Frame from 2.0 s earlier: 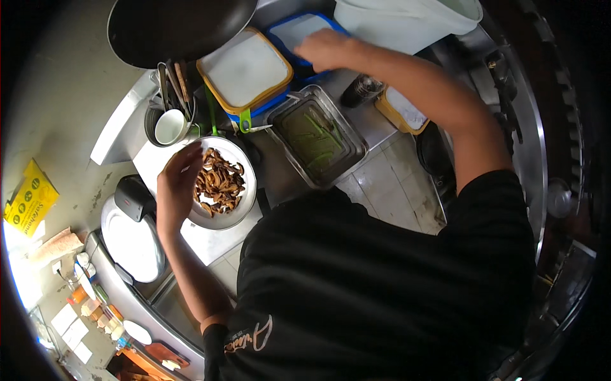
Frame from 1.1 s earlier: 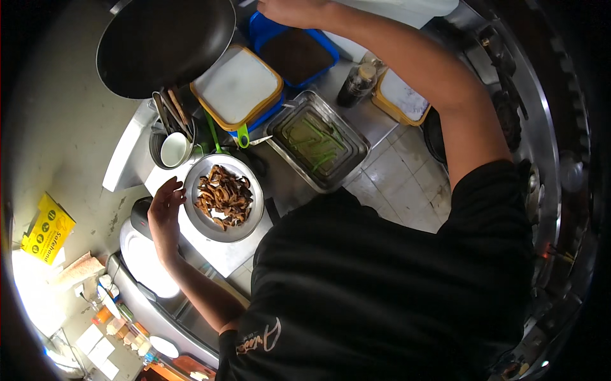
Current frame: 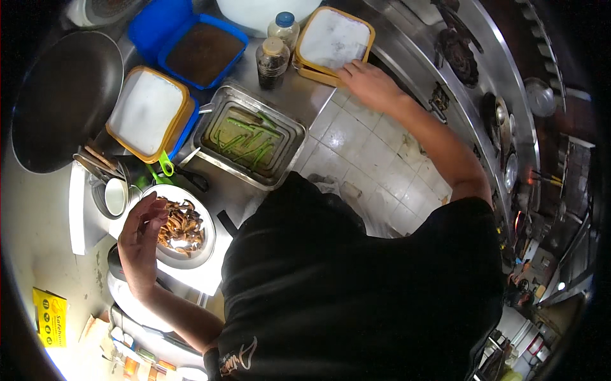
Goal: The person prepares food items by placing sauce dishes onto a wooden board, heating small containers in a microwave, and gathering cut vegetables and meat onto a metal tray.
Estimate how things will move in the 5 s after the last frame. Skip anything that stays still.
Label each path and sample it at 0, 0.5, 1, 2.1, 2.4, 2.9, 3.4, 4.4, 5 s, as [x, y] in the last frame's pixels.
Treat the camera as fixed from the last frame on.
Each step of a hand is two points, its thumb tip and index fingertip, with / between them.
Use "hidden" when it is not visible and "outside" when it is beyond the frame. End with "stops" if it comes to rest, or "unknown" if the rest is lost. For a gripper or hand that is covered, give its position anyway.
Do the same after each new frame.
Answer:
yellow-rimmed container lid: [335, 41] [339, 35] [347, 29] [327, 49] stops
small white dish for brown sauce: hidden hidden hidden [83, 239] [171, 268] [169, 260] [166, 266] [165, 276] [165, 276]
left hand: [157, 220]/[151, 197] [151, 235]/[146, 214] [133, 243]/[129, 224] [99, 230]/[92, 229] [189, 266]/[159, 262] [182, 259]/[164, 263] [181, 264]/[163, 269] [128, 232]/[115, 231] [125, 167]/[77, 176]
right hand: [353, 84]/[344, 73] [347, 67]/[344, 43] [370, 61]/[363, 41] [195, 158]/[177, 149] [191, 124]/[186, 116] [149, 158]/[142, 152] [138, 198]/[136, 185] [104, 152]/[104, 145] [99, 145]/[102, 148]

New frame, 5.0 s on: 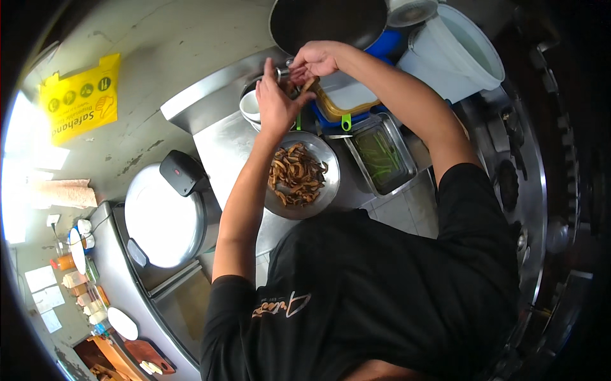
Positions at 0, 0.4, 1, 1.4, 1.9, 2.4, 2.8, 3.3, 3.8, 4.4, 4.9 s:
small white dish for brown sauce: [246, 201] [246, 201] [246, 201] [246, 201] [246, 201] [246, 201] [246, 201] [246, 201] [246, 201] [235, 206] [233, 205]
steel ladle: hidden [294, 65] [279, 70] [267, 59] [275, 54] [273, 56] [322, 78] [302, 165] [413, 98] [393, 86] [392, 80]
white cup: [251, 106] [251, 99] [263, 105] [265, 108] stops
steel tongs: [284, 73] [285, 73] [270, 81] [263, 76] [262, 78] [270, 87] stops
left hand: [311, 98]/[271, 62] [298, 87]/[287, 74] [284, 104]/[264, 76] [284, 100]/[255, 65] [265, 85]/[241, 64] [228, 79]/[235, 70] [257, 112]/[255, 98] [289, 178]/[288, 172] [227, 198]/[210, 183] [250, 218]/[221, 202] [242, 214]/[223, 201]
right hand: [288, 68]/[287, 72] [289, 72]/[291, 74] [278, 73]/[276, 67] [268, 56]/[261, 53] [265, 42]/[258, 38] [286, 44]/[277, 37] [372, 44]/[366, 33] [323, 138]/[307, 133] [449, 104]/[431, 103] [402, 84]/[396, 87] [397, 81]/[395, 84]

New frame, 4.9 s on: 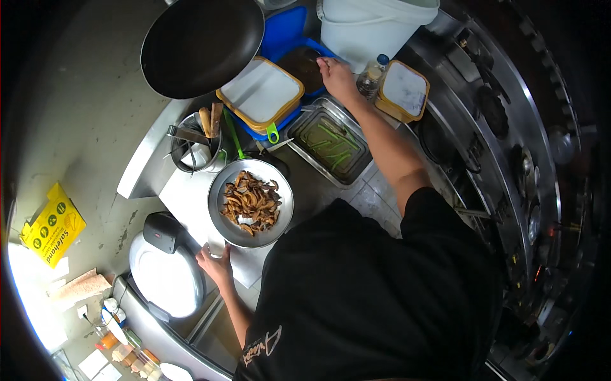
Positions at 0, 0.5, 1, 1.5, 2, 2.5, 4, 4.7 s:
small white dish for brown sauce: [216, 245] [216, 242] [214, 239] [212, 237] [212, 237] [211, 235] [212, 234] [177, 245]
left hand: [228, 248]/[206, 244] [228, 246]/[207, 244] [228, 242]/[206, 243] [224, 240]/[204, 239] [224, 240]/[204, 239] [223, 239]/[203, 237] [223, 238]/[201, 236] [190, 250]/[170, 249]
right hand: [319, 59]/[320, 61] [318, 53]/[320, 56] [322, 57]/[323, 63] [320, 55]/[321, 61] [326, 49]/[325, 57] [323, 52]/[327, 59] [310, 50]/[313, 55] [344, 51]/[334, 54]

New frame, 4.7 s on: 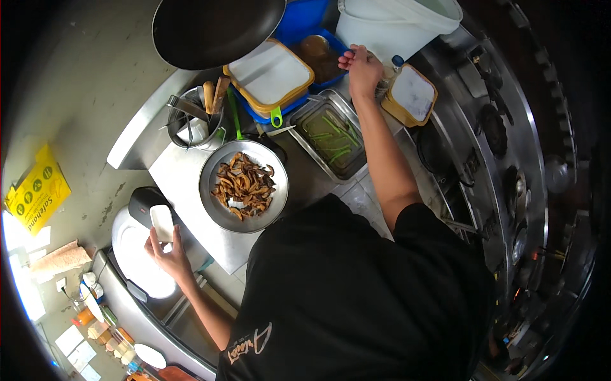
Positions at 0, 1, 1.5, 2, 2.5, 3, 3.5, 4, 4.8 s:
small white dish for brown sauce: [162, 223] [229, 162] [287, 112] [326, 56] [330, 36] [324, 38] [323, 36] [292, 63] [270, 76]
steel ladle: [326, 49] [328, 58] [334, 47] [363, 31] [370, 25] [364, 22] [370, 18] [339, 47] [316, 59]
left hand: [175, 229]/[154, 226] [235, 184]/[210, 153] [287, 134]/[272, 99] [333, 71]/[317, 52] [337, 49]/[315, 29] [334, 50]/[311, 30] [332, 49]/[310, 29] [299, 78]/[277, 57] [279, 89]/[254, 70]
right hand: [361, 47]/[350, 48] [349, 54]/[341, 56] [368, 47]/[357, 46] [405, 37]/[390, 35] [408, 41]/[391, 37] [398, 39]/[384, 35] [407, 42]/[393, 35] [358, 56]/[351, 55] [326, 63]/[322, 60]

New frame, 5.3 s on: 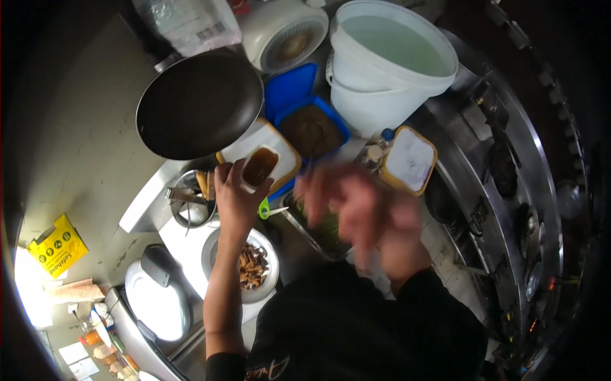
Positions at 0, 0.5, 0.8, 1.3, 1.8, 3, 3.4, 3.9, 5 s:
blue-rimmed container lid: [289, 88] [289, 88] [288, 91] [300, 117] [252, 187] hidden hidden hidden hidden
small white dish for brown sauce: [259, 167] [247, 181] [240, 201] [219, 225] [193, 274] outside outside outside outside
left hand: [266, 182]/[243, 161] [253, 198]/[229, 175] [250, 216]/[223, 194] [231, 240]/[203, 224] [213, 283]/[184, 274] outside outside outside outside
right hand: [353, 208]/[350, 223] [321, 174]/[306, 182] [290, 85]/[288, 81] [313, 122]/[313, 122] [242, 256]/[205, 239] [167, 380]/outside outside outside outside

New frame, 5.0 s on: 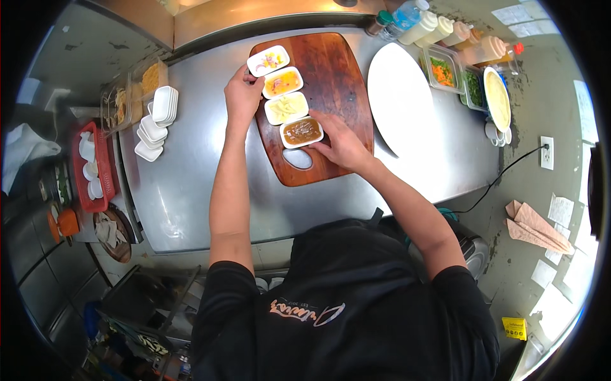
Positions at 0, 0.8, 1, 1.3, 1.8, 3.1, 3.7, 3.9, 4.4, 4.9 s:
white oval plate: [400, 100] [400, 100] [400, 100] [400, 100] [395, 98] [462, 143] stops
left hand: [264, 79]/[251, 66] [263, 102]/[260, 98] [263, 102]/[261, 97] [242, 114]/[238, 105] [375, 187]/[375, 175] [458, 163]/[457, 138] [265, 182]/[260, 172] [213, 111]/[211, 99] unknown
right hand: [314, 146]/[312, 112] [308, 143]/[309, 108] [305, 142]/[308, 106] [345, 137]/[355, 107] [423, 132]/[421, 137] [442, 164]/[415, 166] [397, 219]/[369, 204] [358, 245]/[335, 228] [371, 236]/[358, 214] [357, 234]/[344, 211]

